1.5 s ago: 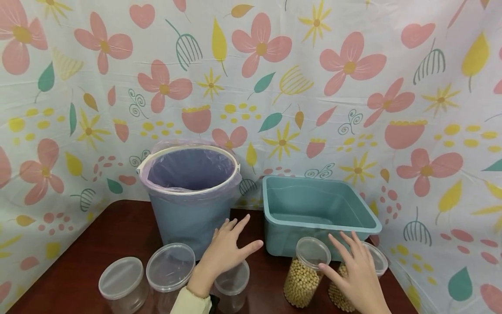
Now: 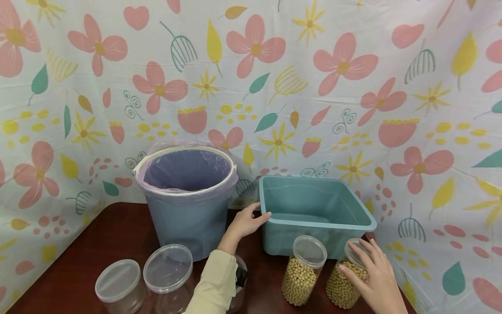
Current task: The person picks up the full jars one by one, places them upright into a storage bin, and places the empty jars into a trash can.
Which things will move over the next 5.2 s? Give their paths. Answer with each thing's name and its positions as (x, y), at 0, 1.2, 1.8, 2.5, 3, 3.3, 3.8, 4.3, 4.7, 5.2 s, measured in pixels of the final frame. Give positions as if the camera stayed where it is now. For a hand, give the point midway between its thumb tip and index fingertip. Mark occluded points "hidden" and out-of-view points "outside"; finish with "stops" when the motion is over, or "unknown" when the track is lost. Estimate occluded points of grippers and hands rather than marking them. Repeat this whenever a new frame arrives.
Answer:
clear lidded jar of soybeans: (348, 275) (348, 275) (350, 271) (352, 268) (360, 258) (363, 251) (367, 232) (365, 218) (363, 207) (355, 197)
right hand: (352, 253) (365, 252) (364, 251) (372, 246) (383, 232) (386, 224) (390, 205) (388, 190) (388, 178) (381, 171)

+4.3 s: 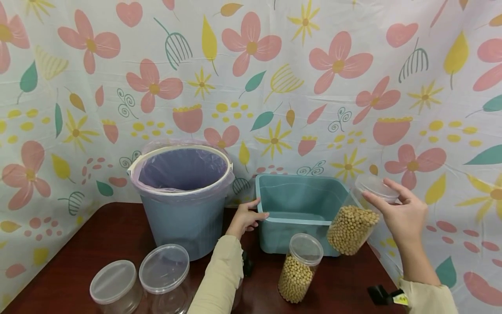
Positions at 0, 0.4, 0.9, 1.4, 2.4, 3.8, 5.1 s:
clear lidded jar of soybeans: (362, 216) (358, 205) (351, 195) (341, 190) (330, 206) (330, 213) (331, 211)
right hand: (383, 188) (383, 176) (376, 169) (365, 170) (342, 196) (340, 207) (324, 222)

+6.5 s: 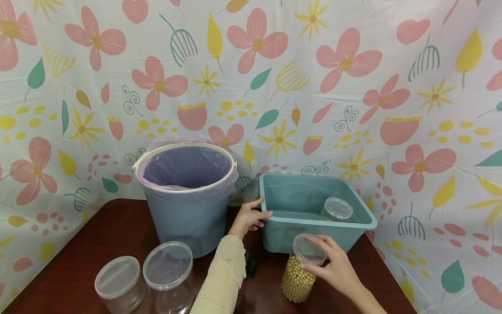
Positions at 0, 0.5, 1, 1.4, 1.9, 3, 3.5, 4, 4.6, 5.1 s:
clear lidded jar of soybeans: (302, 269) (302, 269) (304, 267) (309, 261) (317, 247) (326, 212) (327, 198) (318, 184) (304, 195) (298, 204)
right hand: (311, 251) (312, 249) (316, 251) (324, 240) (335, 228) (348, 184) (350, 170) (339, 161) (320, 178) (308, 193)

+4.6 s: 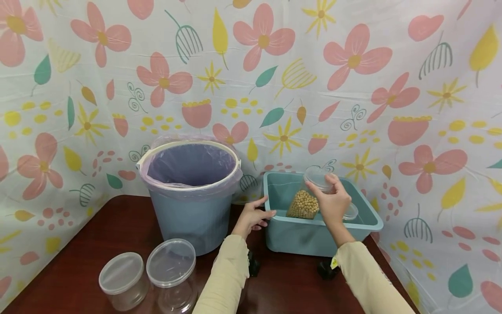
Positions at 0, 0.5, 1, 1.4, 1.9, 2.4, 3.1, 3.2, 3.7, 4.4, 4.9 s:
clear lidded jar of soybeans: (309, 195) (303, 204) stops
left hand: (280, 203) (280, 203) (280, 203) (280, 203) (280, 203) (281, 202) (285, 211) (286, 214) (279, 228) (264, 242) (249, 248)
right hand: (325, 178) (313, 193) (309, 204) (309, 206) (312, 202) (312, 204) (313, 208) (312, 209) (304, 210) (290, 203) (276, 193)

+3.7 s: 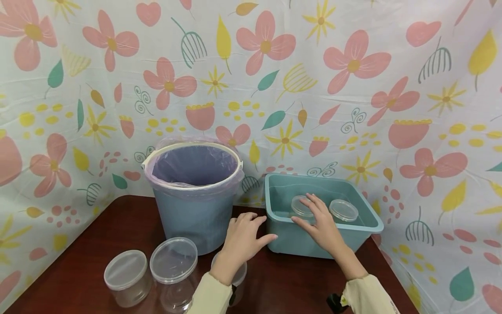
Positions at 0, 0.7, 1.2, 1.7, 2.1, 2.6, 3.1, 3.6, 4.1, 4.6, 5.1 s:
left hand: (279, 227) (264, 241) (249, 246) (239, 258) (224, 264) (207, 271) (185, 280) (171, 273) (162, 265) (148, 262) (143, 269)
right hand: (304, 210) (290, 204) (277, 193) (261, 185) (256, 174) (243, 169) stops

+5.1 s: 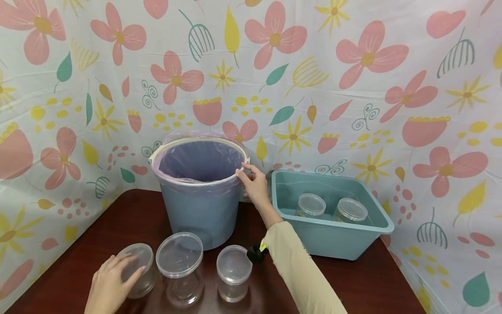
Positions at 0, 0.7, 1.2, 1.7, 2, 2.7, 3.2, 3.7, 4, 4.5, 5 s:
short empty clear lidded jar: (136, 270) (138, 271) (138, 269) (132, 268) (129, 261) (127, 234) (121, 213) (123, 183) (119, 167) (150, 148) (180, 150)
left hand: (150, 263) (154, 267) (152, 265) (145, 257) (142, 250) (140, 225) (135, 204) (134, 174) (128, 158) (157, 142) (189, 145)

